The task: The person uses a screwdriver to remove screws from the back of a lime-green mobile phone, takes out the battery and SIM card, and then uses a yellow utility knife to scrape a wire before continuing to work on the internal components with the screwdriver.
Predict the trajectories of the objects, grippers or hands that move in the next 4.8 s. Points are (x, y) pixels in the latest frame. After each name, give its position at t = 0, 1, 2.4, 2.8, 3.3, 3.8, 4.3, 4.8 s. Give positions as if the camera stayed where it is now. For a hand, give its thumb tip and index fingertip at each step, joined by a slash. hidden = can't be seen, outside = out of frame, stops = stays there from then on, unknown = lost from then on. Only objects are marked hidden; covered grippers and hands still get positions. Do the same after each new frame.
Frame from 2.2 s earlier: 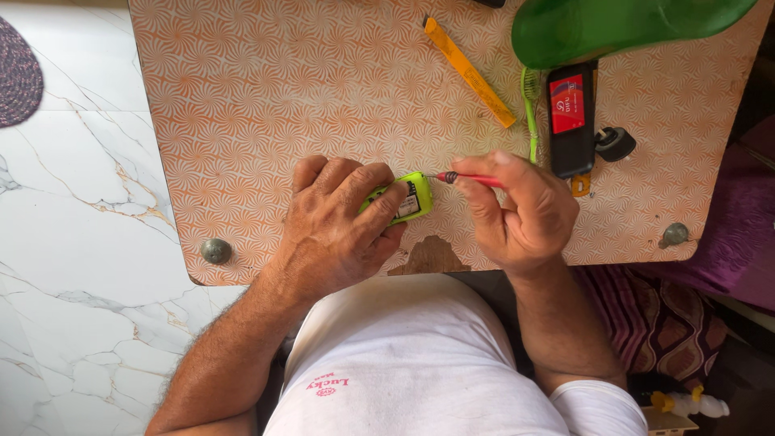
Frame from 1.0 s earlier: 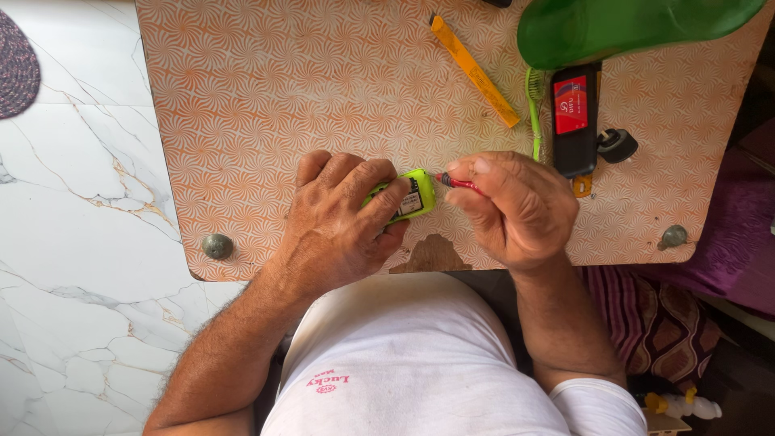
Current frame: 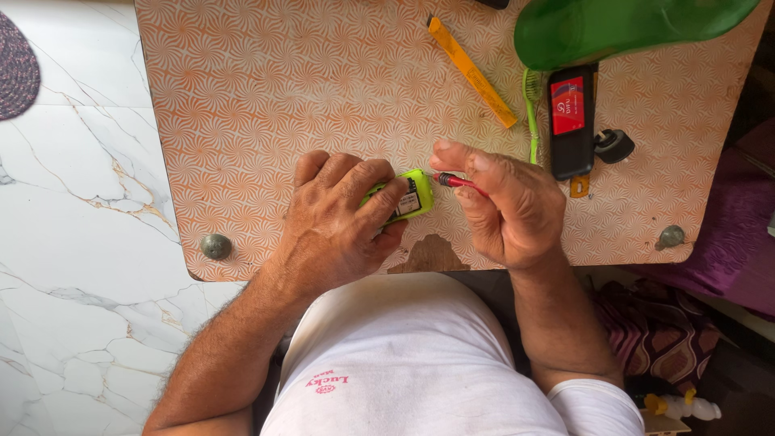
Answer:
red precision screwdriver: (463, 183) (459, 181) (459, 179) (452, 182) (450, 180) (443, 178) (468, 172) (452, 172)
right hand: (458, 187)/(474, 162) (460, 188)/(472, 162) (465, 176)/(474, 157) (458, 178)/(469, 165) (451, 175)/(466, 161) (444, 181)/(463, 167) (453, 174)/(479, 151) (452, 171)/(470, 152)

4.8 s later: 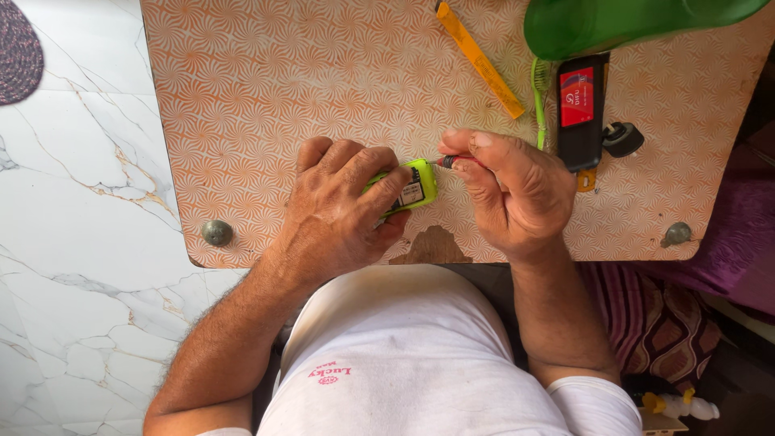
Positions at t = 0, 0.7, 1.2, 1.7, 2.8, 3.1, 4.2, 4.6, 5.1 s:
red precision screwdriver: (458, 161) (444, 165) (454, 166) (444, 165) (523, 169) (522, 172) (457, 211) stops
left hand: (401, 214)/(408, 178) (402, 216)/(408, 176) (401, 214)/(407, 175) (401, 213)/(407, 174) (391, 193)/(395, 163) (391, 192)/(396, 171) (395, 202)/(390, 200) stops
right hand: (458, 161)/(476, 140) (449, 163)/(461, 150) (445, 166)/(465, 154) (441, 171)/(467, 154) (516, 160)/(551, 135) (519, 163)/(556, 138) (457, 222)/(493, 189) (466, 225)/(514, 194) (466, 225)/(513, 195)

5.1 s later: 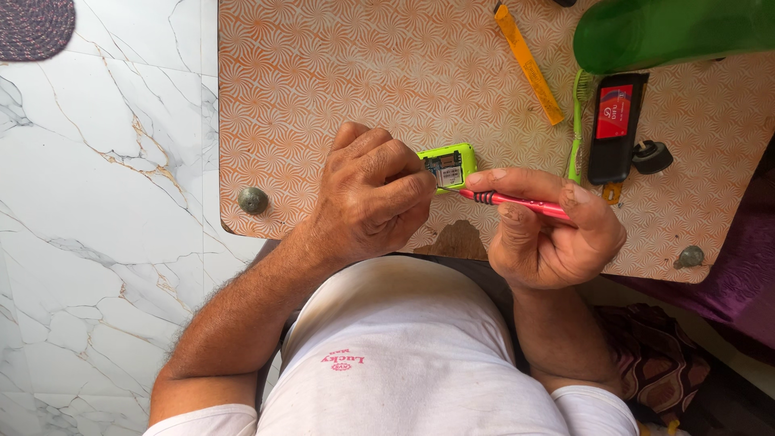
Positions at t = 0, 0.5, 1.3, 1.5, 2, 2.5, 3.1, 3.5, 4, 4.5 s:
lime-green keypad phone: (432, 168) (430, 168) (429, 168) (429, 168) (429, 169) (435, 171) (416, 165) stops
red precision screwdriver: (509, 201) (513, 202) (509, 196) (509, 196) (505, 195) (538, 188) (501, 183) (498, 180) (483, 177) (490, 173)
left hand: (433, 192)/(429, 192) (432, 191)/(431, 191) (433, 192)/(429, 192) (432, 191)/(428, 193) (424, 196)/(421, 198) (423, 184)/(433, 163) (359, 137)/(362, 119) (388, 188)/(375, 133) (361, 174)/(371, 125) (400, 176)/(400, 163)
right hand: (510, 214)/(570, 185) (518, 217)/(589, 181) (516, 210)/(584, 171) (516, 209)/(583, 171) (509, 204)/(576, 172) (538, 190)/(602, 161) (496, 185)/(528, 159) (499, 189)/(546, 156) (479, 185)/(515, 151) (486, 174)/(521, 142)

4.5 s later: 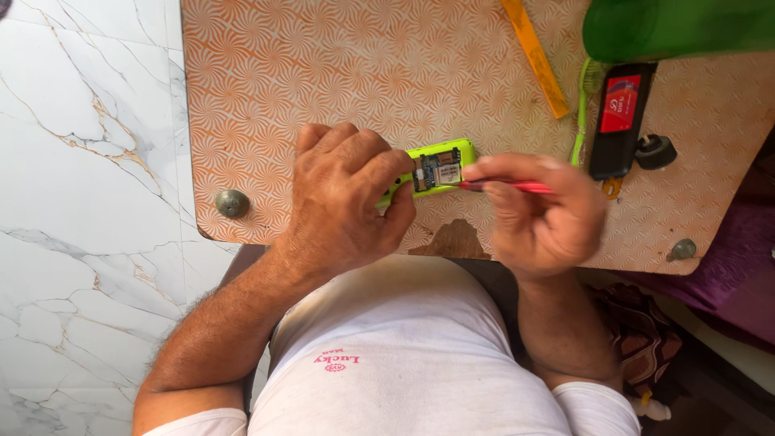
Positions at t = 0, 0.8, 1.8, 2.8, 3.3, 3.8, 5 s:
red precision screwdriver: (504, 185) (529, 192) (508, 201) (505, 194) (507, 192) (503, 191) (494, 190)
left hand: (403, 182)/(405, 169) (421, 196)/(423, 174) (426, 192)/(421, 193) (427, 195)/(424, 191) (426, 191)/(419, 186) (423, 191)/(418, 185) (397, 198)/(398, 148)
right hand: (498, 185)/(541, 155) (534, 199)/(609, 164) (515, 209)/(585, 176) (511, 205)/(583, 167) (514, 199)/(588, 162) (510, 200)/(584, 161) (488, 192)/(528, 164)

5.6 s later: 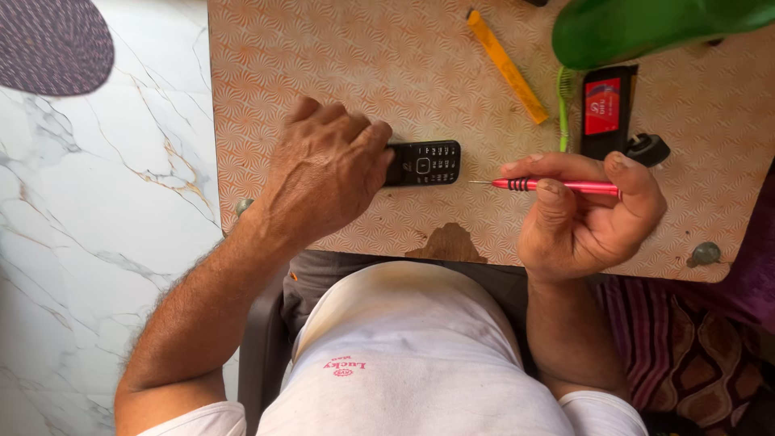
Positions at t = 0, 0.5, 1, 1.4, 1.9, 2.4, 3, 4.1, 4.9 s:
lime-green keypad phone: (406, 163) (427, 134) (392, 203) (369, 205) stops
red precision screwdriver: (547, 185) (560, 173) (531, 149) (423, 155) (413, 155) (413, 165) (457, 140) (437, 195) (437, 195)
yellow utility knife: (507, 67) (507, 67) (507, 67) (507, 67) (507, 67) (507, 67) (507, 67) (487, 56) (495, 100)
tiny wired phone component: hidden hidden hidden hidden hidden hidden (411, 153) (398, 128) (406, 115)
left hand: (388, 160)/(379, 144) (408, 179)/(389, 128) (377, 226)/(378, 176) (349, 196)/(356, 149) (364, 130)/(358, 121) (349, 106)/(344, 95) (409, 158)/(405, 141) (394, 133)/(393, 136) (398, 118)/(403, 121)
right hand: (556, 184)/(622, 157) (566, 171)/(630, 140) (501, 149)/(518, 131) (417, 153)/(416, 138) (414, 159)/(415, 143) (422, 151)/(417, 145) (426, 155)/(425, 158) (459, 119)/(477, 93) (487, 120)/(478, 102)

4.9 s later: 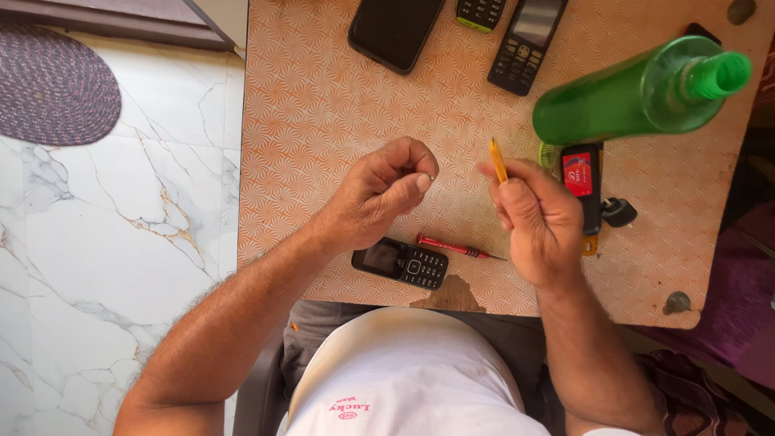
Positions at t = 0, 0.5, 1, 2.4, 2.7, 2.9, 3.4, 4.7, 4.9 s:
yellow utility knife: (500, 167) (479, 206) (510, 217) (522, 231) stops
tiny wired phone component: (432, 178) (436, 187) (437, 189) (442, 201) stops
left hand: (426, 180)/(429, 182) (432, 189)/(431, 190) (432, 189)/(433, 189) (437, 200)/(438, 205) stops
right hand: (499, 183)/(490, 169) (483, 212)/(477, 209) (505, 229)/(502, 192) (475, 214)/(486, 204) stops

